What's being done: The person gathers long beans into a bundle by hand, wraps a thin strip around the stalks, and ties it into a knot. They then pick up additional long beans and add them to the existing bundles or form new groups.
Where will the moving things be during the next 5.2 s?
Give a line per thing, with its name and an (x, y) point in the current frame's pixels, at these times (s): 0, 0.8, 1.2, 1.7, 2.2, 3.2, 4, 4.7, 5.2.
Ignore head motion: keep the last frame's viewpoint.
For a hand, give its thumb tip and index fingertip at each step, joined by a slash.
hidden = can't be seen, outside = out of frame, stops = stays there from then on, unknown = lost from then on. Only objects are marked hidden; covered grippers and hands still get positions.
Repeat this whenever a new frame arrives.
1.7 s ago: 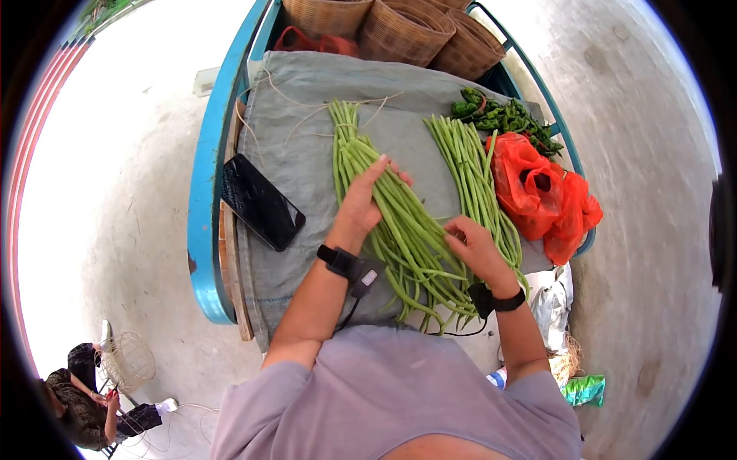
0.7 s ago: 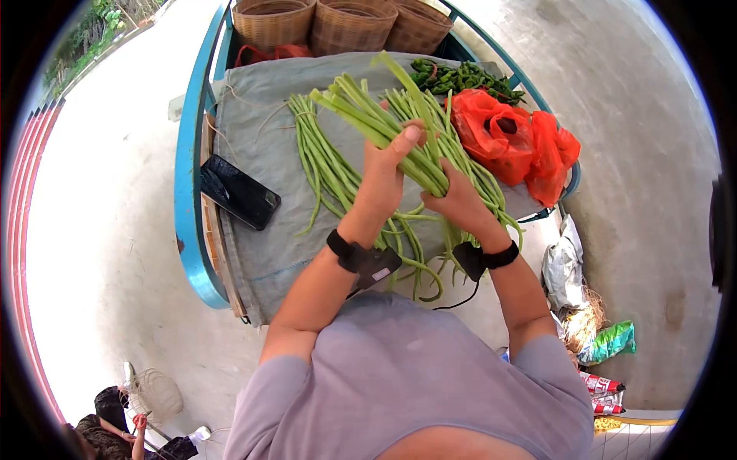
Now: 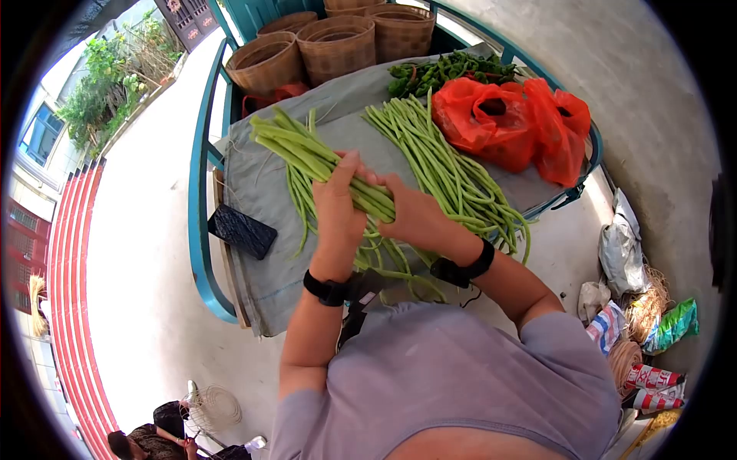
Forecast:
bundle of long beans: (366, 195) (351, 173) (350, 142) (371, 197) (350, 185) (358, 201) (349, 198) (331, 204) (334, 203)
short thin tying strip: hidden hidden hidden hidden hidden (342, 148) (306, 120) (318, 165) (322, 166)
left hand: (354, 155)/(351, 154) (259, 128)/(255, 137) (276, 88)/(274, 102) (333, 158)/(335, 165) (339, 148)/(334, 149) (344, 159)/(336, 154) (358, 155)/(355, 150) (295, 159)/(318, 142) (295, 159)/(320, 138)
right hand: (381, 227)/(379, 174) (508, 238)/(492, 200) (413, 167)/(379, 189) (424, 145)/(430, 143) (426, 133)/(431, 134) (352, 148)/(351, 145) (295, 113)/(304, 115) (332, 156)/(330, 158) (330, 148)/(327, 155)

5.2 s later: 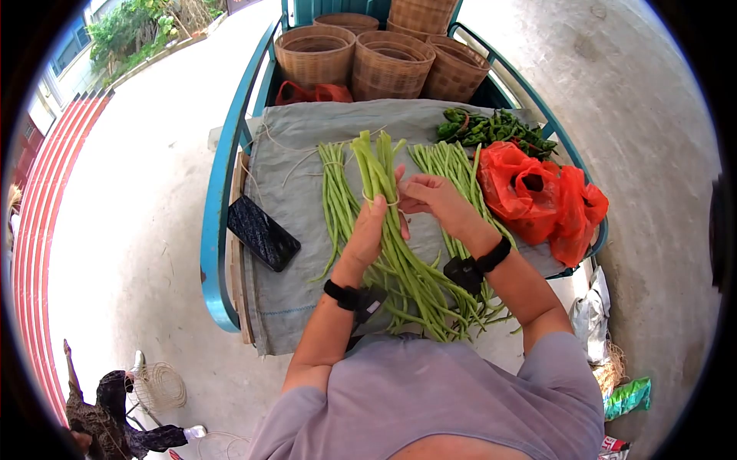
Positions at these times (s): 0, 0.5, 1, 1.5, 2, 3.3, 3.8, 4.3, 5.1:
bundle of long beans: (398, 247) (398, 247) (411, 242) (417, 246) (401, 249) (400, 240) (415, 241) (418, 241) (421, 238)
short thin tying strip: (393, 204) (395, 205) (395, 205) (394, 206) (393, 207) (392, 195) (404, 187) stops
left hand: (377, 190)/(397, 172) (389, 193)/(401, 173) (400, 201)/(401, 180) (401, 199)/(401, 178) (402, 200)/(408, 180) (372, 185)/(365, 178) (385, 176)/(405, 184) (391, 184)/(408, 186) (386, 182)/(395, 185)
right hand: (406, 188)/(397, 191) (404, 196)/(399, 196) (407, 189)/(398, 188) (409, 185)/(406, 182) (412, 183)/(409, 182) (420, 189)/(422, 196) (431, 170)/(430, 178) (427, 225)/(425, 221) (427, 239)/(429, 229)

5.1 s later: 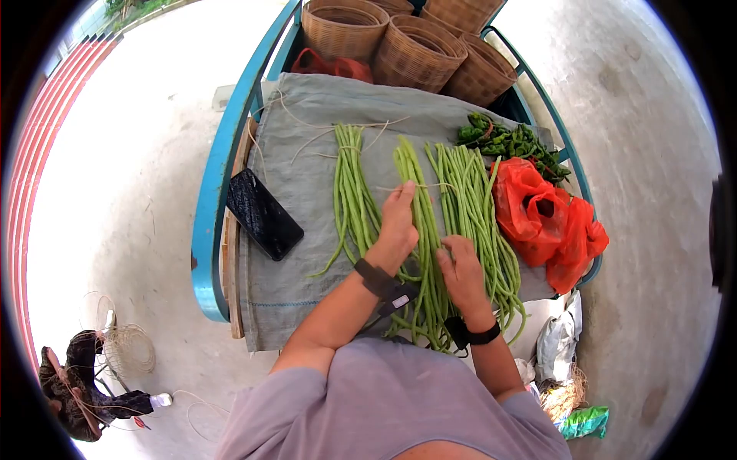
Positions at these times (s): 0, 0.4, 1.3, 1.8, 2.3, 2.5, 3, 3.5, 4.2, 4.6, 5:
bundle of long beans: (427, 242) (431, 239) (386, 236) (387, 241) (393, 231) stops
bunch of long beans: hidden hidden hidden hidden hidden hidden (398, 228) (390, 217) (410, 253) (399, 249) (396, 240)
short thin tying strip: (420, 186) (421, 184) (380, 162) stops
left hand: (409, 182)/(418, 187) (409, 180)/(418, 185) (425, 203)/(422, 192) (427, 233)/(417, 220) (433, 227)/(427, 205) (417, 194)/(412, 195) (366, 170)/(384, 169) (367, 165)/(395, 163) (368, 169)/(398, 171) (363, 166)/(405, 176) (376, 169)/(412, 172)
right hand: (444, 252)/(448, 241) (442, 261)/(450, 252) (386, 225)/(388, 201) (416, 245)/(415, 229) (445, 240)/(455, 234) (454, 239)/(459, 236) (446, 240)/(447, 232) (405, 207)/(406, 200) (482, 247)/(489, 244) (468, 232)/(479, 229) (417, 223)/(425, 216)

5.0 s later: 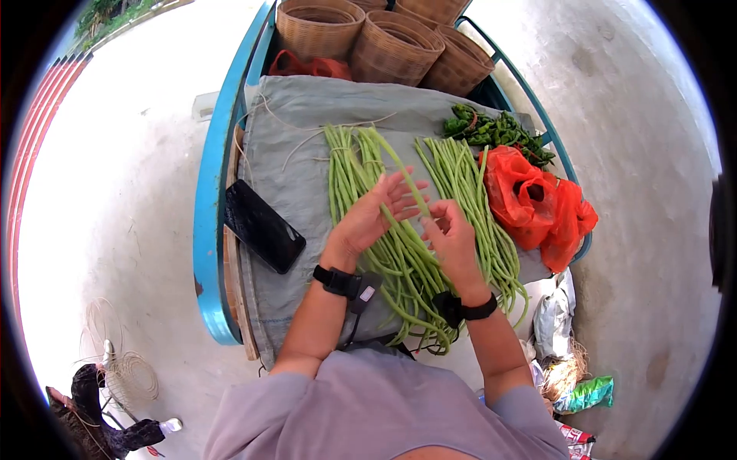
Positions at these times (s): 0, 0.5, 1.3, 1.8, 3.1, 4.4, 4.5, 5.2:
left hand: (381, 170)/(413, 170) (375, 174)/(407, 175) (376, 175)/(397, 172) (371, 176)/(398, 170) (377, 177)/(395, 163) (383, 180)/(398, 172) (382, 181)/(399, 173) (382, 181)/(392, 187)
right hand: (424, 221)/(431, 212) (423, 233)/(422, 222) (453, 215)/(455, 210) (434, 241)/(430, 232) (426, 231)/(419, 222) (429, 240)/(431, 229) (429, 243)/(428, 231) (496, 198)/(495, 195)

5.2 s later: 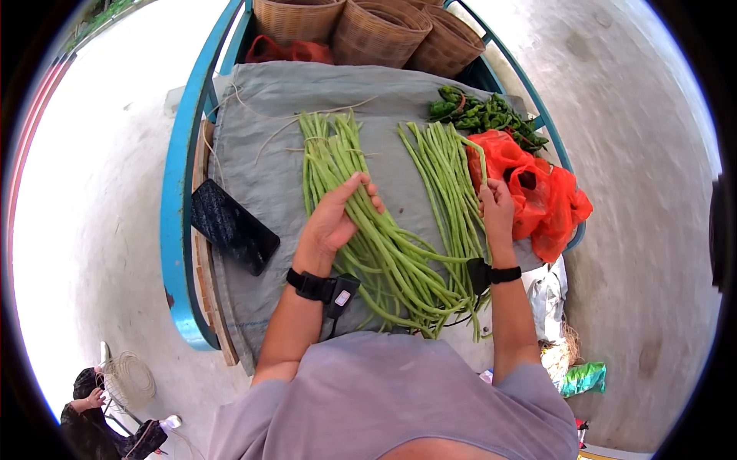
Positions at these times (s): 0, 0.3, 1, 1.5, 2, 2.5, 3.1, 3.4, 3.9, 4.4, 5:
bunch of long beans: (380, 230) (378, 227) (380, 232) (384, 230) (385, 231) (385, 233) (373, 222) (374, 220) (374, 224) (369, 218) (380, 232)
left hand: (356, 175)/(367, 180) (351, 169)/(368, 179) (357, 173)/(369, 176) (345, 169)/(348, 169) (346, 170)/(351, 171) (350, 172)/(355, 173) (353, 173)/(362, 162) (355, 176)/(365, 164) (357, 178)/(364, 169) (359, 179)/(376, 182) (350, 172)/(362, 170)
right hand: (484, 188)/(483, 184) (436, 232)/(437, 217) (420, 263)/(418, 247) (465, 261)/(470, 254) (512, 263)/(515, 245) (448, 178)/(460, 181) (405, 214)/(414, 205) (394, 218)/(401, 211) (384, 213)/(390, 203) (380, 213)/(384, 195) (504, 273)/(510, 259)

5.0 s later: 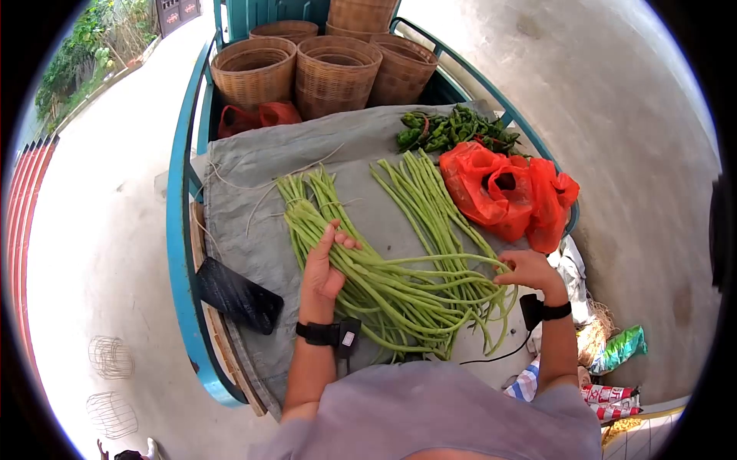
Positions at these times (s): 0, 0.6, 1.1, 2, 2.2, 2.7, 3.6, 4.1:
bunch of long beans: (368, 274) (370, 271) (364, 271) (365, 275) (364, 274) (359, 272) stops
long thin tying strip: (271, 183) (271, 183) (271, 183) (271, 183) (271, 183) (271, 183) (261, 173) (271, 200)
left hand: (328, 227)/(339, 222) (334, 229)/(339, 228) (337, 231)/(344, 223) (333, 233)/(339, 222) (336, 229)/(341, 224) (334, 230)/(339, 230) (335, 231)/(339, 232) (341, 234)/(341, 222)
right hand: (498, 281)/(502, 265) (463, 224)/(469, 226) (456, 219)/(446, 216) (413, 286)/(407, 275) (429, 261)/(423, 250) (350, 167)/(345, 161) (323, 158)/(325, 155) (378, 210)/(373, 205)

